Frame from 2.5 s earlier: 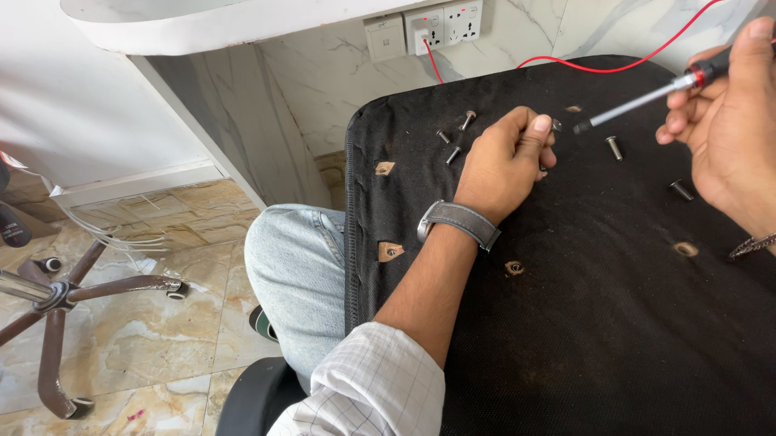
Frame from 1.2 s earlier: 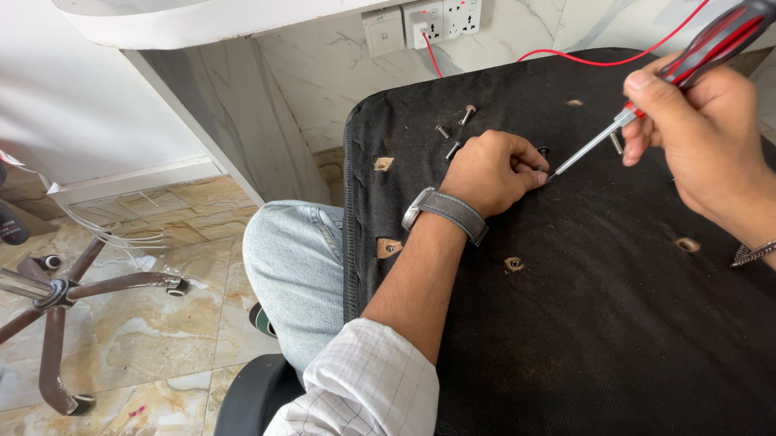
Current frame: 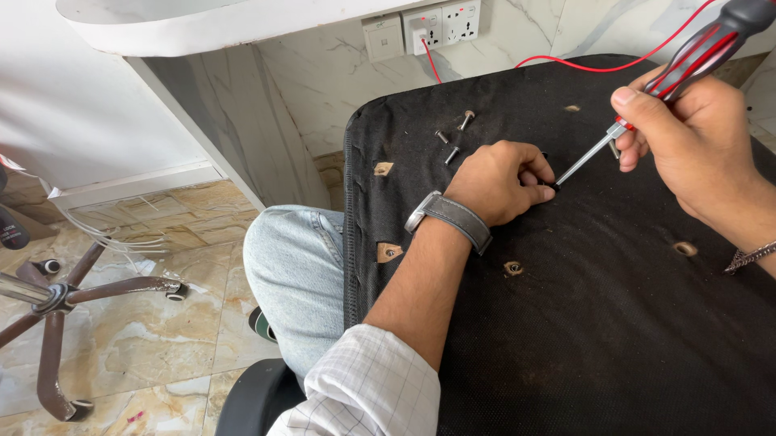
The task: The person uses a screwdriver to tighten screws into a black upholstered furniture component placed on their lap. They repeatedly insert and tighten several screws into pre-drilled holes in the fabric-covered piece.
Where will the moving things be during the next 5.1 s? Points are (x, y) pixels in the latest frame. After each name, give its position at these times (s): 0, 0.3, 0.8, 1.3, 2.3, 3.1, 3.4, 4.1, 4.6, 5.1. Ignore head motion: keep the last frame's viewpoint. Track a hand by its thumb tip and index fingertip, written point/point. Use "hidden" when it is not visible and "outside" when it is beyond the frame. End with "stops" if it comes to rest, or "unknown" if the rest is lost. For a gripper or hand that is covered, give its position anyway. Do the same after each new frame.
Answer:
red and black screwdriver: (643, 107) (643, 103) (649, 105) (645, 104) (640, 106) (638, 124) (641, 151) (645, 139) (640, 151) (644, 150)
right hand: (623, 97)/(619, 114) (631, 91)/(623, 104) (637, 91)/(630, 109) (627, 95)/(621, 111) (611, 112)/(606, 122) (588, 143)/(587, 141) (575, 167)/(591, 185) (585, 153)/(591, 175) (582, 165)/(586, 183) (577, 164)/(584, 183)

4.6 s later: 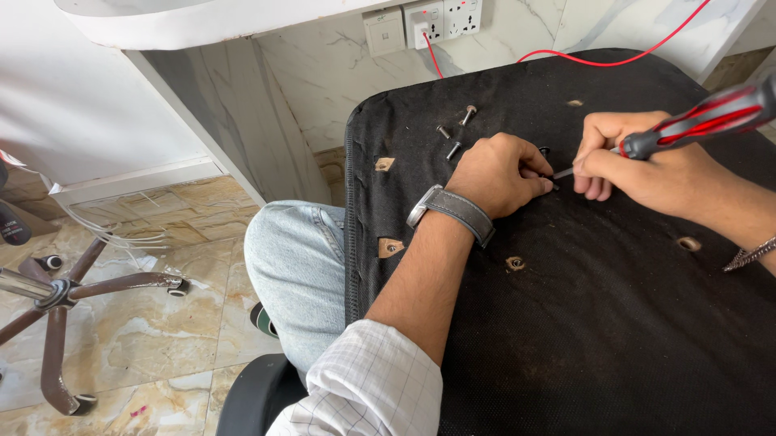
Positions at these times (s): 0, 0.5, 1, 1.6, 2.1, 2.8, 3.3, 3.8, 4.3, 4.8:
red and black screwdriver: (645, 144) (649, 144) (647, 139) (658, 139) (655, 143) (692, 125) (717, 110) (723, 107) (737, 99) (724, 109)
dark metal screw: (553, 185) (554, 185) (556, 186) (553, 184) (544, 187) (549, 140) (554, 101) (539, 107) (546, 115) (548, 117)
left hand: (547, 189)/(546, 176) (551, 189)/(547, 176) (550, 190)/(547, 176) (546, 183)/(548, 174) (540, 176)/(552, 171) (531, 181)/(533, 174) (550, 115)/(552, 104) (555, 110)/(554, 105) (563, 123)/(556, 127) (559, 119)/(562, 124)
right hand: (585, 159)/(590, 178) (580, 158)/(587, 177) (584, 153)/(590, 172) (592, 160)/(597, 178) (585, 164)/(591, 182) (618, 133)/(613, 145) (628, 119)/(624, 120) (636, 109)/(630, 115) (647, 98)/(642, 98) (635, 110)/(632, 120)

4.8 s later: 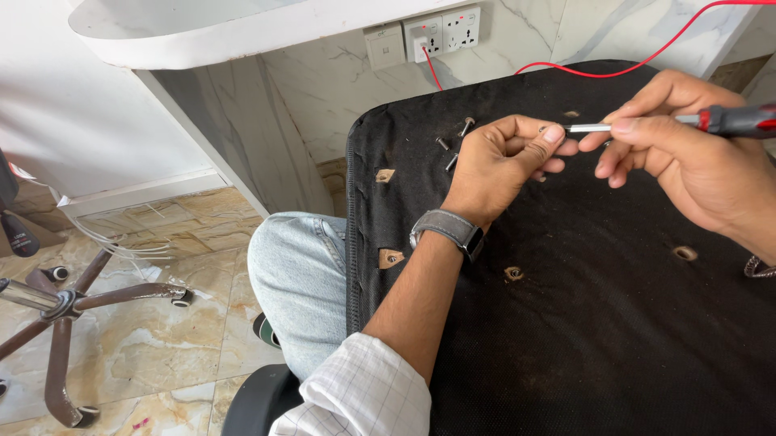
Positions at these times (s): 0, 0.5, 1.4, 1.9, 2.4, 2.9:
red and black screwdriver: (718, 120) (725, 116) (632, 127) (627, 136) (556, 246) (554, 237)
dark metal screw: (546, 128) (567, 130) (575, 128) (566, 157) (523, 262) hidden
left hand: (556, 130)/(559, 134) (560, 134)/(567, 135) (567, 129)/(564, 131) (565, 129)/(552, 152) (509, 288)/(492, 258) (514, 278)/(504, 268)
right hand: (630, 121)/(628, 131) (638, 117)/(626, 125) (590, 147)/(581, 147) (580, 161)/(574, 159) (525, 284)/(542, 268) (520, 263)/(520, 255)

